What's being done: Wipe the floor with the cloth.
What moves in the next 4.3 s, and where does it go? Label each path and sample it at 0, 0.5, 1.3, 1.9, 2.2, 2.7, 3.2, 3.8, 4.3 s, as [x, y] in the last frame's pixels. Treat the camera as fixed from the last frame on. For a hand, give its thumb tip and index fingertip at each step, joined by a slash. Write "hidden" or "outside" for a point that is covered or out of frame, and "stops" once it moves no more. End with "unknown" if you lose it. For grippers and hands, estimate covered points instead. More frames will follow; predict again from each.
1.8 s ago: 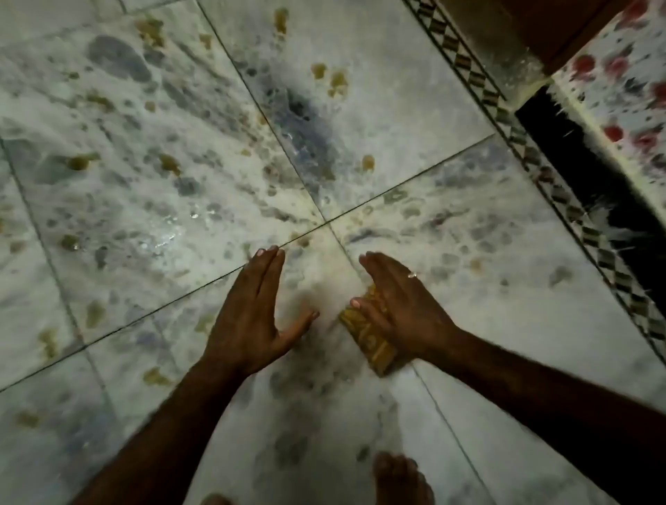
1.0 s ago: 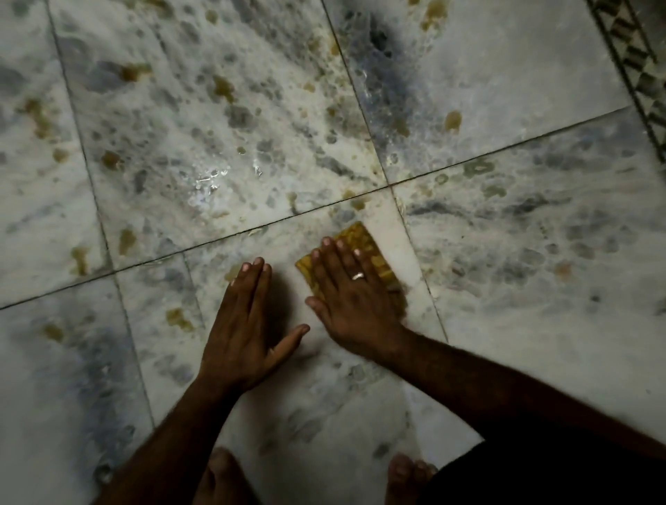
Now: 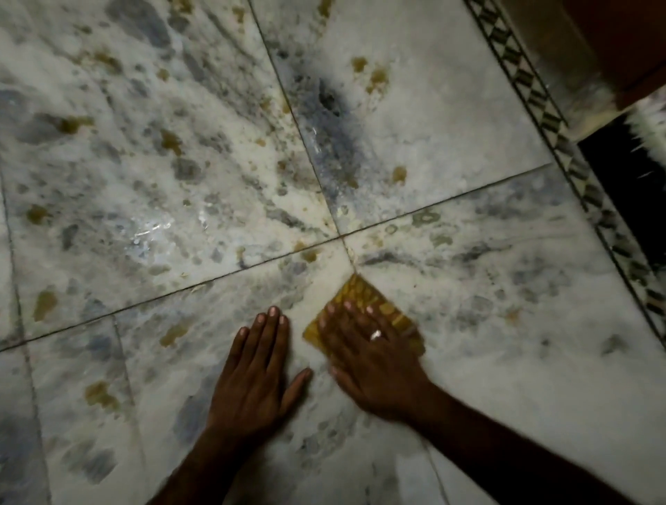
yellow patterned cloth: [362, 329] [381, 231] [345, 226] [394, 169] [321, 255] [269, 234] [275, 250] [257, 305] [170, 415]
left hand: [305, 367]/[279, 318] [304, 365]/[278, 317] [313, 312]/[288, 277] [315, 302]/[290, 277] [288, 305]/[258, 280] [260, 338]/[219, 309] [220, 371]/[171, 345] [128, 447]/[80, 423] [77, 482]/[28, 454]
right hand: [334, 359]/[326, 314] [350, 247]/[356, 211] [319, 251]/[313, 212] [364, 174]/[375, 147] [304, 288]/[285, 249] [247, 261]/[233, 222] [246, 273]/[239, 233] [243, 338]/[225, 306] [189, 459]/[128, 456]

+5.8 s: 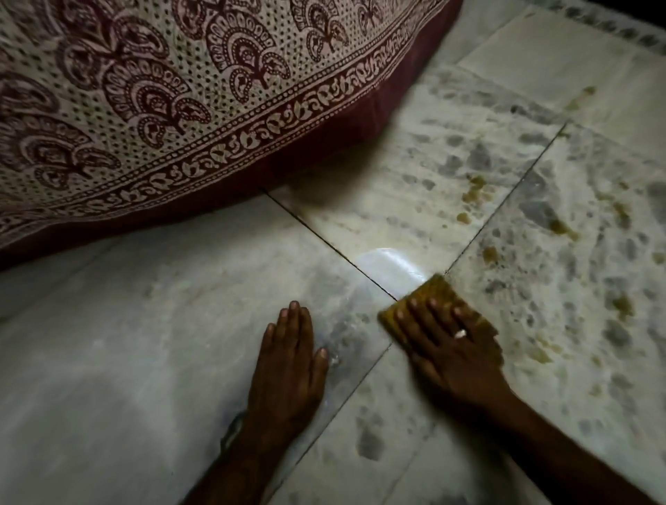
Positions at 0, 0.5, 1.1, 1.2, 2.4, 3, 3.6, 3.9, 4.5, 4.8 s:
yellow patterned cloth: [439, 327] [410, 349] [415, 284] [426, 309] [462, 225] [468, 302] [550, 312] [516, 358] [560, 362] outside
left hand: [319, 346]/[302, 311] [360, 309]/[345, 281] [378, 277]/[364, 242] [377, 275]/[362, 246] [379, 276]/[362, 247] [380, 279]/[363, 248] [438, 307]/[424, 269] [459, 344]/[458, 304] [500, 376]/[498, 332] [530, 395]/[530, 347]
right hand: [416, 348]/[403, 314] [389, 386]/[372, 342] [378, 308]/[376, 273] [391, 337]/[387, 303] [431, 234]/[440, 204] [456, 296]/[450, 275] [520, 304]/[541, 272] [489, 370]/[490, 328] [534, 356]/[541, 323] [636, 460]/[649, 418]

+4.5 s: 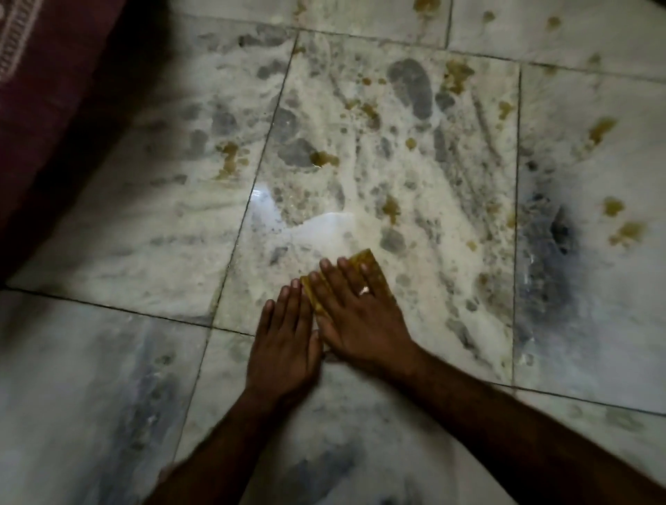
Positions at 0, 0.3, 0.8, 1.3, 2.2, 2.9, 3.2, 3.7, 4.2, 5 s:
yellow patterned cloth: [349, 295] [448, 337] [423, 355] [495, 303] [565, 368] [572, 318] [576, 318] [563, 316] [571, 321] [604, 323]
left hand: [311, 333]/[299, 293] [337, 336]/[326, 293] [353, 316]/[343, 278] [414, 317]/[407, 275] [494, 311]/[506, 275] [504, 311]/[516, 278] [514, 315]/[515, 281] [519, 314]/[512, 286] [521, 316]/[520, 277] [538, 313]/[528, 273]
right hand: [326, 302]/[323, 268] [428, 339]/[428, 299] [396, 367]/[391, 327] [470, 298]/[480, 265] [536, 372]/[545, 333] [540, 314]/[557, 276] [541, 312]/[555, 277] [535, 315]/[550, 280] [540, 317]/[550, 280] [574, 324]/[580, 286]

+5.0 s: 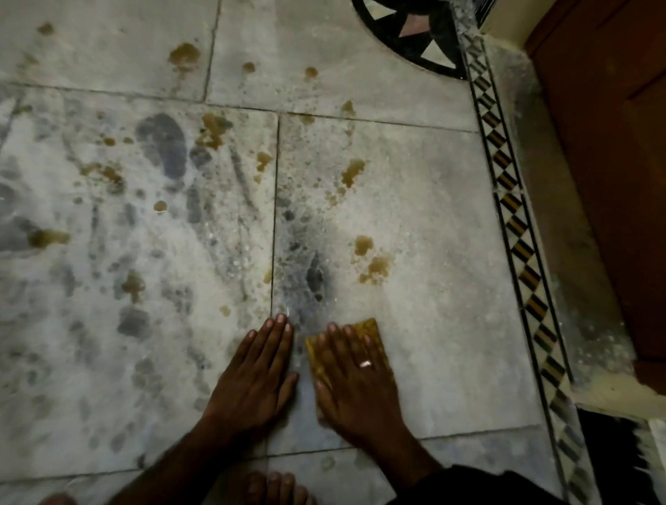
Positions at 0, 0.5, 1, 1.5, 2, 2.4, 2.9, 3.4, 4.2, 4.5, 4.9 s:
yellow patterned cloth: [349, 367] [380, 251] [348, 321] [268, 317] [229, 293] [345, 285] [355, 333] [351, 267] [335, 230] [264, 217] [265, 223]
left hand: [294, 368]/[285, 327] [299, 356]/[296, 315] [253, 348]/[239, 308] [230, 357]/[222, 318] [207, 354]/[187, 312] [224, 357]/[210, 319] [232, 349]/[216, 318] [287, 276]/[286, 242] [236, 279]/[226, 245] [218, 274]/[205, 242] [209, 302]/[197, 268]
right hand: [325, 373]/[329, 333] [363, 244]/[373, 220] [331, 323]/[329, 290] [249, 337]/[238, 299] [210, 307]/[198, 267] [328, 291]/[326, 256] [333, 333]/[329, 302] [336, 267]/[335, 236] [319, 225]/[323, 196] [244, 223]/[239, 190] [246, 226]/[240, 194]

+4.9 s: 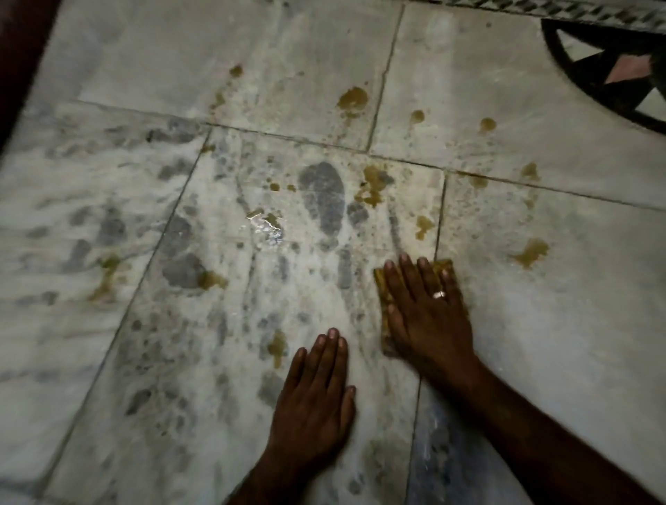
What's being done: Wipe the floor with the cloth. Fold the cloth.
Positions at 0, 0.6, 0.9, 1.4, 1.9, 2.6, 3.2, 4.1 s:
yellow patterned cloth: [419, 304] [392, 303] [299, 337] [285, 301] [317, 307] [276, 396] [272, 404] [294, 416]
left hand: [347, 385]/[339, 341] [292, 424]/[271, 386] [266, 423]/[239, 388] [234, 423]/[209, 385] [197, 400]/[167, 369] [193, 395]/[167, 364] [213, 425]/[205, 384] [249, 431]/[262, 394]
right hand: [396, 302]/[395, 263] [370, 303]/[363, 264] [278, 353]/[261, 316] [260, 314]/[248, 274] [300, 317]/[284, 280] [263, 426]/[229, 392] [294, 389]/[305, 363] [314, 386]/[331, 370]

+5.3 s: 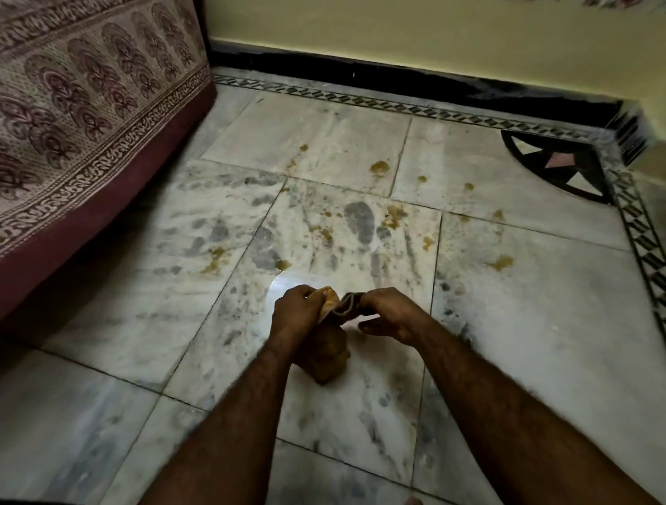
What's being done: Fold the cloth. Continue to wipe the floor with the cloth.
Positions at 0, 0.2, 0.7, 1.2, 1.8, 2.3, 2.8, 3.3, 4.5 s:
yellow patterned cloth: [328, 331] [322, 314] [321, 315] [335, 315] [320, 282] [333, 273] [309, 241] [303, 266] [316, 293]
left hand: [324, 290]/[321, 303] [310, 281]/[304, 292] [304, 275]/[290, 284] [346, 307]/[343, 301] [321, 274]/[320, 259] [316, 283]/[308, 248] [297, 227]/[295, 227] [293, 234]/[286, 226] [264, 297]/[252, 276]
right hand: [355, 308]/[351, 311] [356, 300]/[354, 311] [328, 302]/[339, 304] [357, 261]/[364, 262] [348, 264]/[348, 264] [356, 267]/[354, 246] [337, 236]/[343, 224] [323, 250]/[325, 244] [296, 294]/[314, 272]

